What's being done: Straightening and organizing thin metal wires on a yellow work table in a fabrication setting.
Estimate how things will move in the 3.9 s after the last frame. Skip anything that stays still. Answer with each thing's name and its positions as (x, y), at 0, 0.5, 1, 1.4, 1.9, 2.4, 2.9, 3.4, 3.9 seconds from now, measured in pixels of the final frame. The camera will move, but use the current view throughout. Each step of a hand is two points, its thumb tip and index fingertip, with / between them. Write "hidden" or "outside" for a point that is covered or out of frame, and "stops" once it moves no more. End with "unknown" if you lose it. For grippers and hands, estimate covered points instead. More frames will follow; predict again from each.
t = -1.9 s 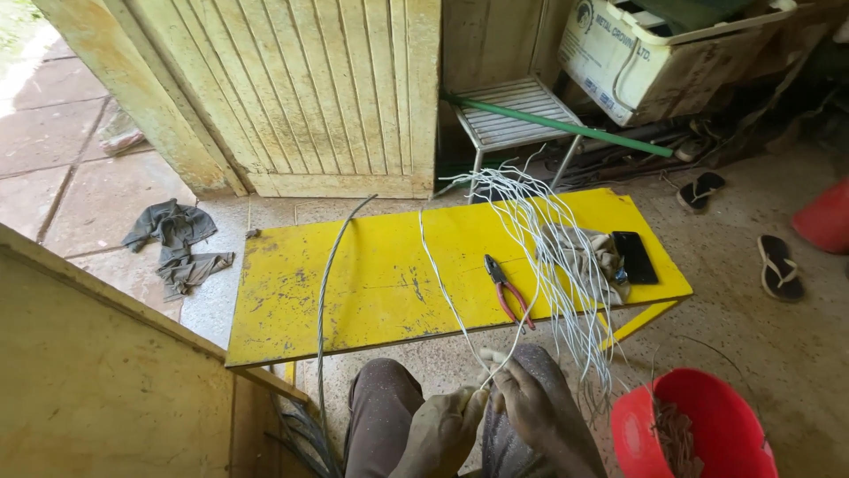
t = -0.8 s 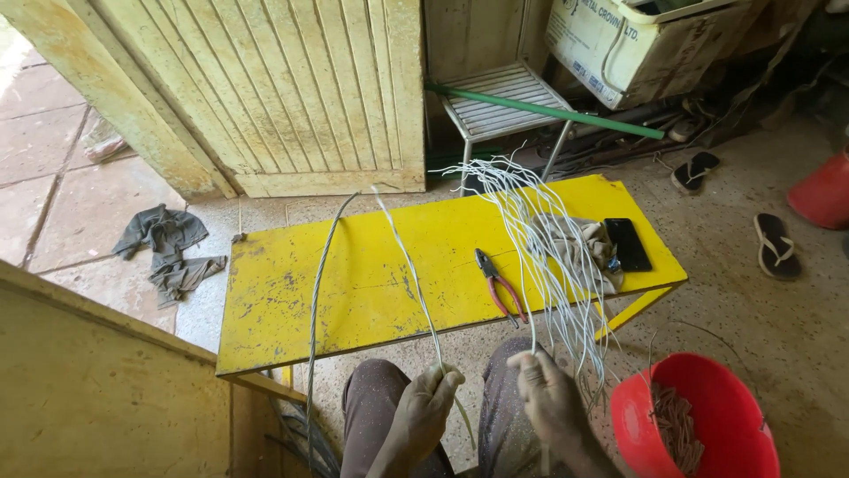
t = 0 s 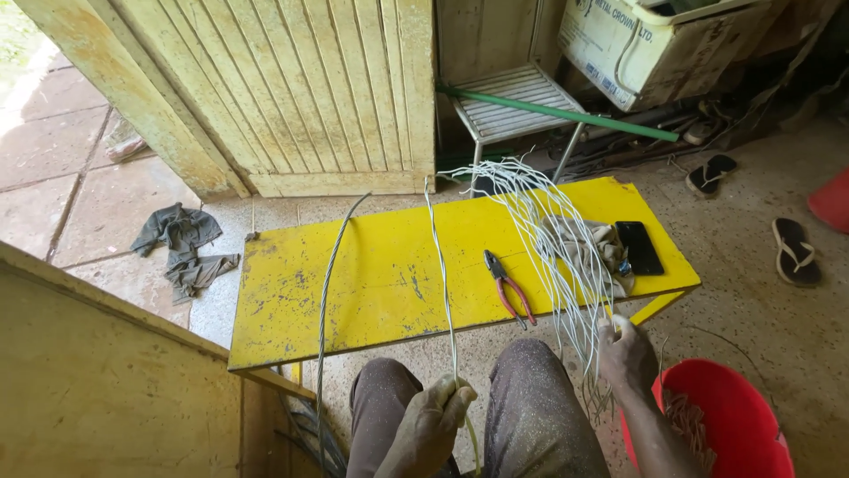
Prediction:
thin silver wire strand: (446, 292) (423, 302) (449, 280) (466, 280) (480, 278) (485, 278) (476, 287) (476, 300) (479, 295)
thin wavy silver wire strand: (446, 289) (422, 299) (447, 278) (465, 278) (479, 275) (485, 275) (476, 285) (475, 297) (479, 292)
left hand: (470, 391)/(469, 404) (463, 371)/(471, 382) (469, 401)/(482, 424) (462, 449)/(467, 467) (449, 450)/(447, 466) (457, 428)/(468, 452) (446, 428)/(452, 416) (458, 448)/(465, 422) (444, 445)/(456, 417)
right hand: (606, 322)/(615, 320) (483, 406)/(472, 414) (458, 342)/(452, 331) (474, 339)/(468, 328) (468, 339)/(465, 327) (478, 329)/(472, 318) (445, 381)/(440, 367) (452, 399)/(443, 363) (447, 403)/(438, 380)

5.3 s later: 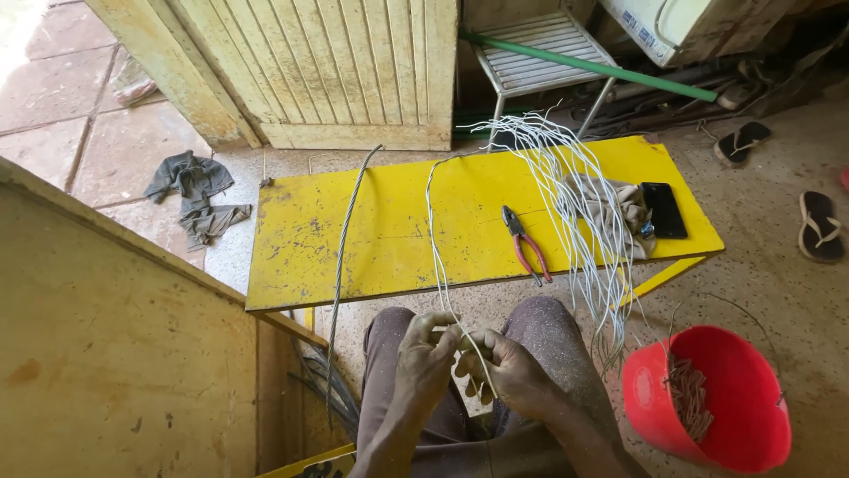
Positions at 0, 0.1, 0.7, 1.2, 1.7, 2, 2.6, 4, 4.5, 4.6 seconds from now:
thin silver wire strand: (438, 255) (450, 256) (485, 251) (476, 247) (437, 252) (449, 248) (464, 249) (479, 205) (460, 180) (466, 152)
thin wavy silver wire strand: (434, 255) (446, 256) (483, 251) (466, 247) (436, 252) (448, 248) (459, 249) (435, 210) (400, 185) (403, 172)
left hand: (454, 329)/(457, 330) (457, 334)/(459, 329) (457, 342)/(470, 339) (443, 340)/(443, 321) (456, 329)/(470, 333) (466, 312)/(462, 303) (453, 313)/(464, 309) (439, 302)/(460, 297) (390, 293)/(415, 290) (392, 304)/(411, 307)
right hand: (466, 360)/(458, 357) (479, 351)/(463, 356) (477, 344)/(475, 347) (484, 329)/(474, 305) (468, 334)/(462, 324) (468, 346)/(475, 339) (458, 367)/(454, 385) (515, 311)/(499, 325) (508, 308)/(497, 319) (536, 283)/(524, 288)

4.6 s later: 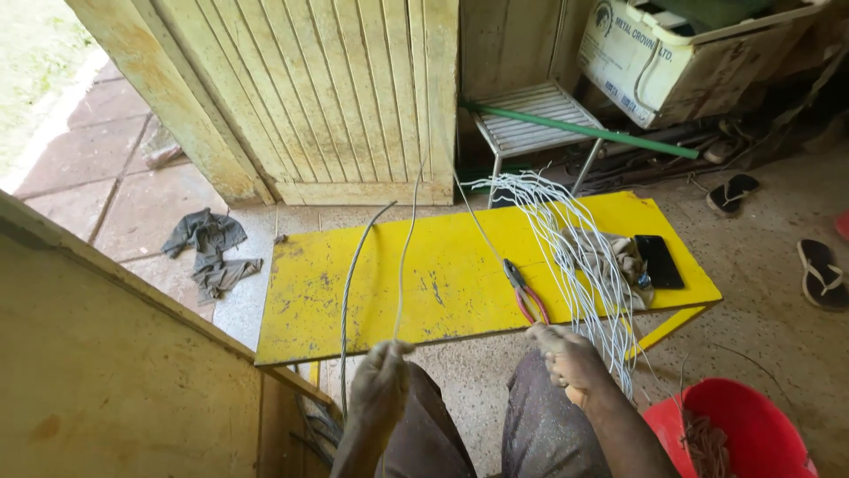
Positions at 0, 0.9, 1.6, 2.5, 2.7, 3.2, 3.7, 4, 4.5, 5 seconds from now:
thin silver wire strand: (468, 206) (481, 219) (481, 203) (468, 203) (541, 137) (622, 200) (606, 249) hidden hidden hidden
thin wavy silver wire strand: (411, 226) (391, 224) (416, 230) (369, 185) (370, 167) (392, 166) (474, 238) (514, 234) (582, 213) (606, 244)
left hand: (401, 348)/(419, 351) (382, 351)/(402, 359) (424, 359)/(434, 390) (337, 339)/(362, 353) (343, 350)/(367, 351) (370, 336)/(391, 335) (475, 341)/(488, 346) (524, 333)/(533, 330) (549, 323)/(549, 316) (346, 362)/(349, 352)
right hand: (538, 328)/(528, 333) (576, 312)/(590, 339) (556, 322)/(546, 347) (563, 345)/(560, 367) (611, 317)/(603, 334) (655, 320)/(640, 325) (628, 356)/(634, 352) (579, 367)/(564, 356) (615, 346)/(611, 342) (636, 353)/(637, 351)

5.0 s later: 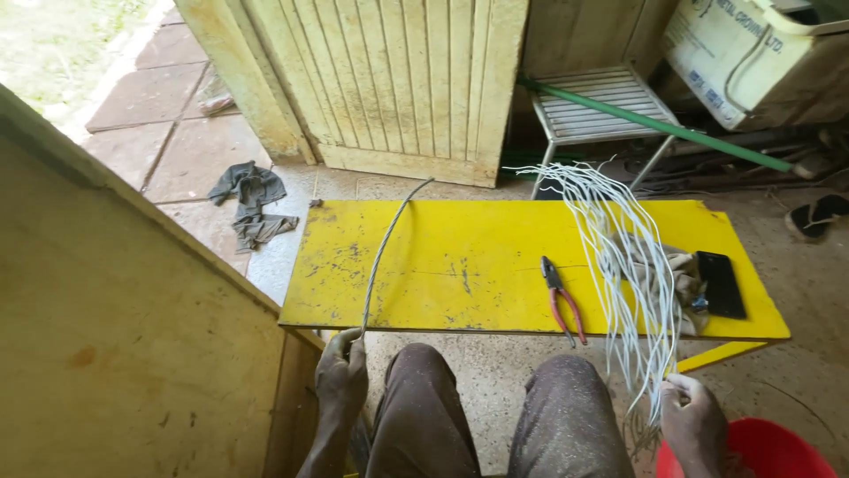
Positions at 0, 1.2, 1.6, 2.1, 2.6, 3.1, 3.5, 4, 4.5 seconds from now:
thick twisted metal cable: (370, 279) (437, 281) (497, 273) (460, 272) (457, 270) (448, 272) (452, 267) stops
left hand: (359, 342)/(363, 332) (429, 283)/(439, 283) (468, 356)/(481, 360) (500, 465)/(494, 451) (512, 456)/(503, 448) (516, 463)/(525, 446) (534, 476)/(538, 461) (528, 477)/(537, 468) outside/(527, 467)
right hand: (670, 382)/(671, 379) (431, 386)/(427, 388) (500, 361)/(493, 378) (505, 372)/(485, 384) (512, 370)/(488, 380) (485, 385)/(482, 421) (485, 418)/(478, 404) (487, 423)/(488, 437) (474, 443)/(489, 448)

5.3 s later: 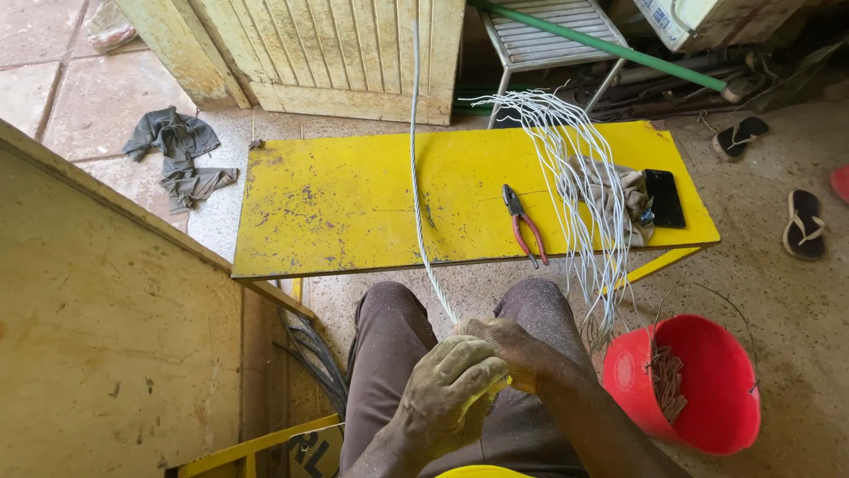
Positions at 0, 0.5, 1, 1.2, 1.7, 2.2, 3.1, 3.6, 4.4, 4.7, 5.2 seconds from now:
thick twisted metal cable: (415, 197) (403, 202) (407, 191) (400, 182) (407, 190) (404, 198) (419, 196) (419, 189) (424, 192) (420, 192) (409, 200)
left hand: (499, 379)/(507, 364) (529, 399)/(531, 396) (522, 359)/(532, 357) (512, 352)/(522, 357) (523, 395)/(522, 402) (480, 394)/(472, 392) (487, 374)/(474, 364) (475, 385)/(477, 376) (452, 377)/(446, 346) (438, 370)/(435, 349) (427, 363)/(406, 353)
right hand: (458, 368)/(464, 371) (449, 326)/(441, 331) (476, 327)/(468, 304) (468, 324)/(463, 308) (468, 338)/(478, 338) (449, 354)/(451, 355) (439, 331)/(462, 350) (422, 345)/(443, 354) (410, 315)/(445, 334) (408, 353)/(405, 322) (422, 357)/(390, 333)

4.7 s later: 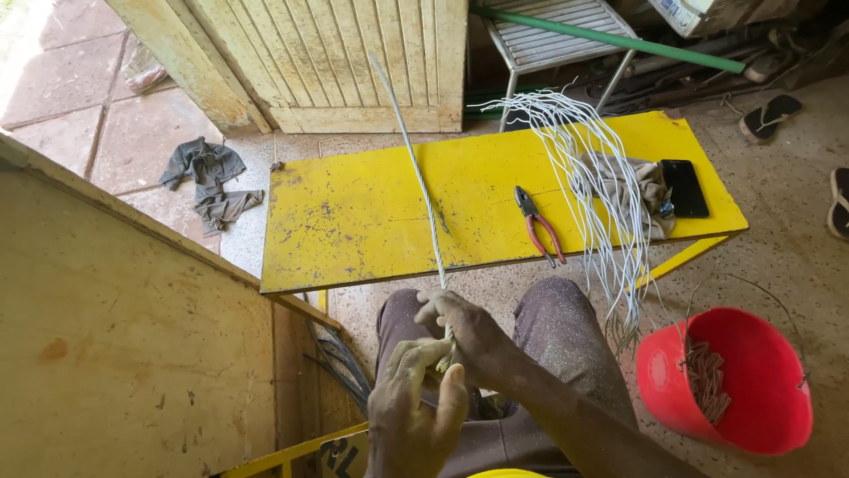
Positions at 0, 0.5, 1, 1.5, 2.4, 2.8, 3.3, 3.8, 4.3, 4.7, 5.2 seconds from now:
thick twisted metal cable: (427, 199) (415, 208) (424, 209) (433, 208) (423, 213) (418, 222) (373, 225) (397, 234) (421, 229) (414, 230) (408, 230)
left hand: (451, 368)/(448, 349) (440, 363)/(420, 353) (448, 369)/(439, 365) (468, 355)/(459, 355) (464, 351)/(471, 349) (450, 337)/(461, 354) (436, 333)/(440, 352) (451, 323)/(447, 336) (456, 322)/(459, 325) (446, 334)/(458, 325) (446, 326)/(434, 322)
right hand: (425, 354)/(421, 325) (433, 356)/(404, 334) (455, 368)/(441, 351) (451, 401)/(446, 381) (467, 373)/(481, 396) (481, 371)/(489, 387) (476, 367)/(462, 363) (470, 355)/(479, 370) (474, 351)/(474, 354) (452, 364)/(460, 371) (463, 360)/(457, 349)

